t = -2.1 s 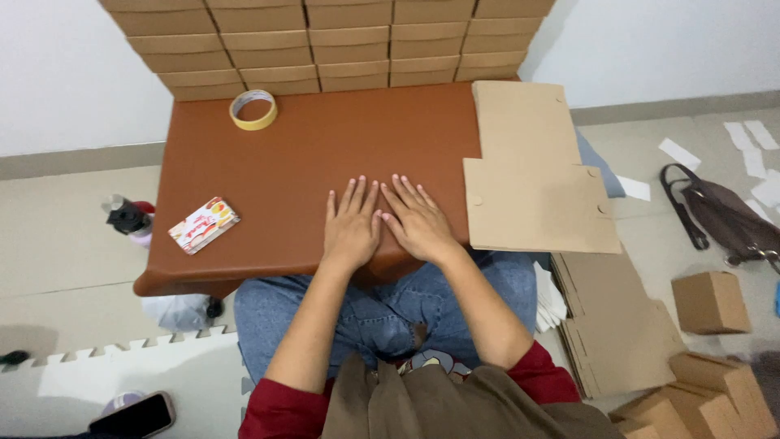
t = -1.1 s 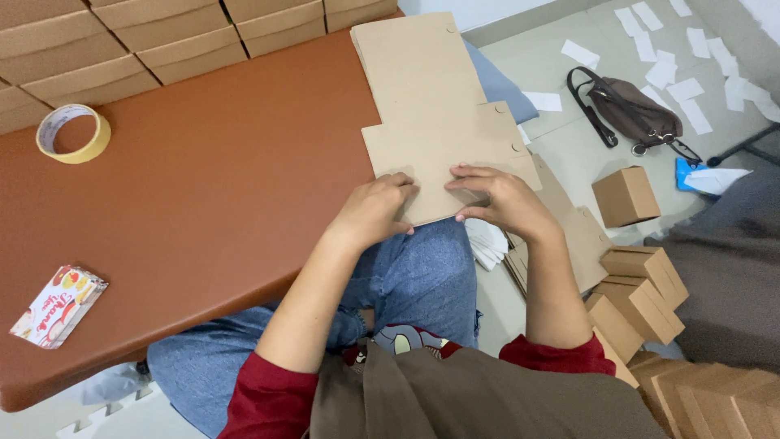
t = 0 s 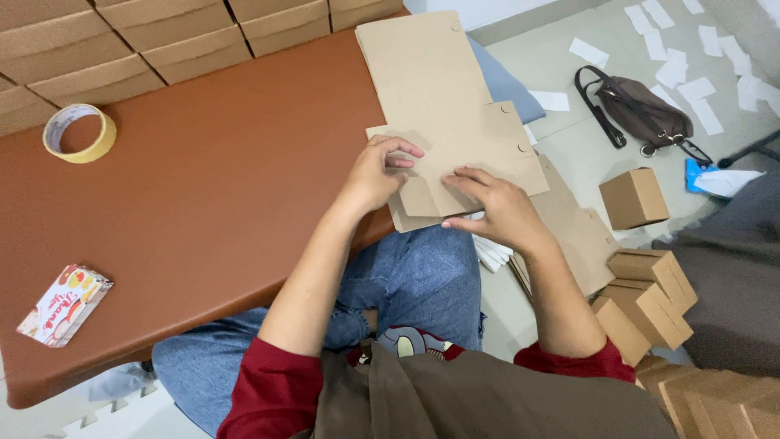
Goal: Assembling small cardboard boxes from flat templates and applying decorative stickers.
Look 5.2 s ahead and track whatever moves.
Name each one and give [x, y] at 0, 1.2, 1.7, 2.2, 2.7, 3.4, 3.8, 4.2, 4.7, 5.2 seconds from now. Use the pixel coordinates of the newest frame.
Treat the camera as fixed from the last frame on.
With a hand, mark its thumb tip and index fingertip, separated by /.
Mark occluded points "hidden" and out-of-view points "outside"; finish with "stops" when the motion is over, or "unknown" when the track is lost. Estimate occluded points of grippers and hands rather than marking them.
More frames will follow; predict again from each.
brown cardboard box template: [442, 119] [267, 181] [219, 183] [218, 186] [214, 187] [222, 178] [238, 221] [233, 207] stops
left hand: [402, 180]/[420, 155] [227, 290]/[236, 284] [177, 276]/[131, 251] [156, 275]/[161, 254] [154, 278]/[140, 245] [232, 308]/[161, 241] [177, 338]/[181, 291] [224, 275]/[163, 239] [210, 248]/[152, 220] [214, 201]/[154, 178]
right hand: [446, 228]/[445, 183] [356, 236]/[330, 230] [318, 213]/[315, 178] [256, 291]/[258, 238] [182, 343]/[166, 285] [304, 276]/[274, 209] [341, 276]/[296, 259] [271, 247]/[268, 200] [268, 248]/[272, 205] [258, 285]/[252, 251]

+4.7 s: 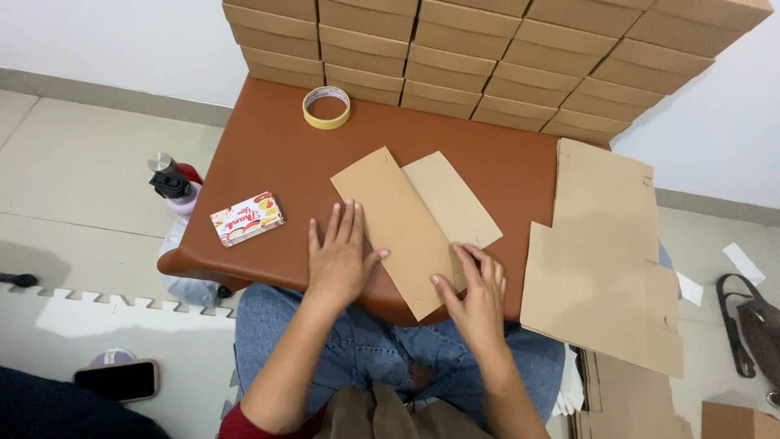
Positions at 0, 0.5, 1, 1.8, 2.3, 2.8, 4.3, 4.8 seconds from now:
brown cardboard box template: [414, 229] [413, 230] [424, 250] [427, 253] [420, 250] [437, 237] [404, 235] [399, 237]
left hand: [386, 252]/[358, 209] [403, 216]/[375, 180] [432, 244]/[417, 211] [434, 250]/[427, 218] [450, 278]/[436, 268] [372, 253]/[385, 232] [362, 255]/[390, 245] [356, 253]/[381, 224]
right hand: [433, 277]/[452, 245] [414, 302]/[425, 273] [470, 283]/[499, 250] [452, 223]/[460, 202] [483, 286]/[486, 267] [535, 254]/[529, 241] [423, 186]/[430, 171] [453, 282]/[453, 245]

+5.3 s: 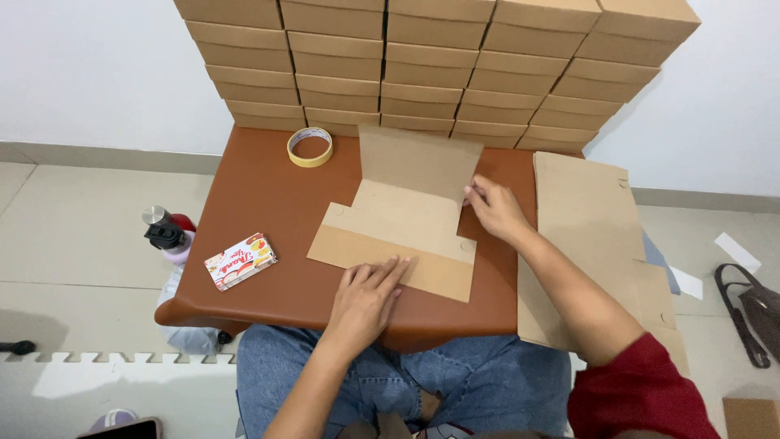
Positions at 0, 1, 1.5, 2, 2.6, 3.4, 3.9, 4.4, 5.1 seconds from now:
brown cardboard box template: [406, 216] [418, 223] [422, 223] [418, 218] [415, 217] [418, 213] stops
left hand: [399, 291]/[409, 262] [409, 315]/[420, 309] [434, 317]/[427, 283] [377, 311]/[351, 281] [396, 313]/[388, 278] [402, 288]/[357, 247] [402, 290]/[407, 252] [412, 278]/[408, 249] [425, 239]/[413, 214]
right hand: [468, 193]/[469, 198] [516, 311]/[506, 299] [436, 346]/[441, 306] [444, 304]/[440, 274] [437, 303]/[444, 265] [452, 299]/[486, 255] [451, 302]/[484, 252] [459, 301]/[457, 253] [434, 240]/[439, 213]

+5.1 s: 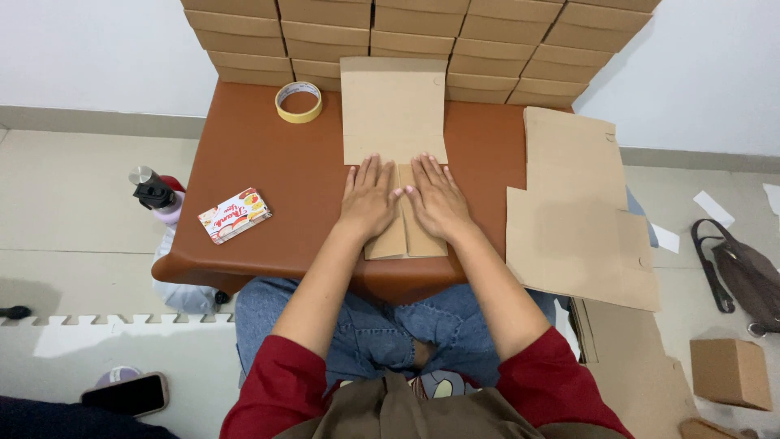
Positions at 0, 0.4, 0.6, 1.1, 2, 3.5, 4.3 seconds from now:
brown cardboard box template: [396, 159] [399, 175] [402, 199] [402, 200] [401, 198] [398, 202] [405, 207]
left hand: [401, 188]/[390, 166] [389, 195]/[386, 175] [395, 216]/[369, 191] [396, 219]/[382, 184] [375, 181]/[362, 151] [366, 135]/[357, 100] [366, 124]/[367, 107]
right hand: [410, 189]/[415, 163] [413, 199]/[413, 180] [420, 224]/[429, 202] [420, 225]/[424, 195] [433, 180]/[442, 157] [427, 134]/[432, 104] [435, 136]/[431, 96]

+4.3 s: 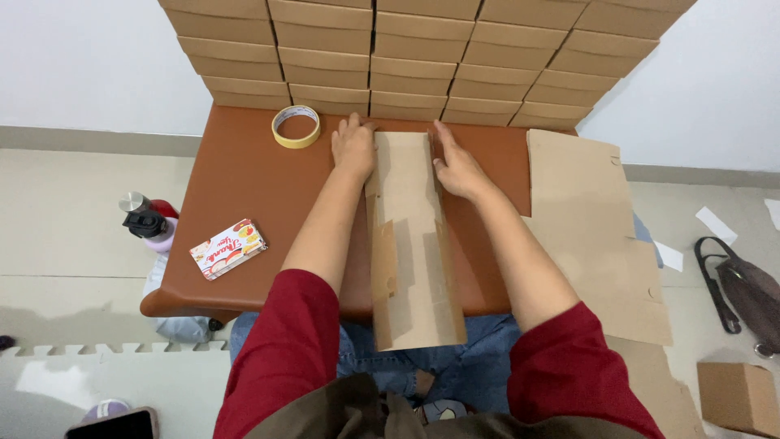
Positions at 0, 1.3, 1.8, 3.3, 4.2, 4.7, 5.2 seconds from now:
brown cardboard box template: [411, 234] [378, 223] [381, 225] [375, 223] [409, 215] [367, 248] [361, 244]
left hand: [371, 148]/[372, 130] [433, 261]/[429, 219] [450, 277]/[447, 281] [450, 276]/[446, 282] [407, 272]/[401, 273] [394, 357]/[399, 342] [379, 333]/[382, 335]
right hand: [443, 165]/[439, 123] [498, 273]/[499, 269] [485, 268]/[485, 251] [475, 270]/[466, 274] [513, 289]/[488, 259] [445, 325]/[413, 301] [444, 317]/[421, 302]

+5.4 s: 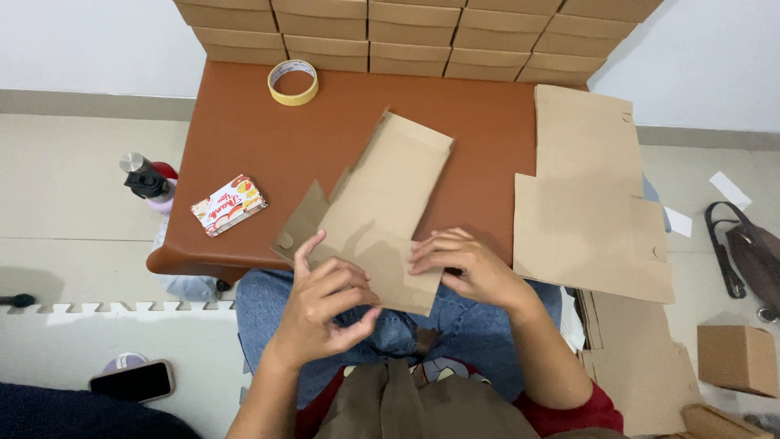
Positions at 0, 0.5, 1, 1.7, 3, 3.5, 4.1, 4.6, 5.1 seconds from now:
brown cardboard box template: [378, 210] [399, 188] [409, 169] [401, 168] [413, 162] stops
left hand: [381, 304]/[375, 307] [366, 255]/[367, 253] [357, 235]/[358, 230] [303, 233]/[298, 231] [351, 220]/[353, 219] [352, 219]/[352, 219] [356, 219]/[360, 220] [361, 221]/[363, 220] [356, 222]/[353, 221]
right hand: [436, 272]/[416, 274] [426, 225]/[422, 222] [389, 224]/[383, 222] [403, 210]/[392, 206] [371, 228]/[375, 236] [374, 228]/[376, 236] [372, 229]/[375, 236] [373, 225]/[377, 233] [371, 221]/[375, 219]

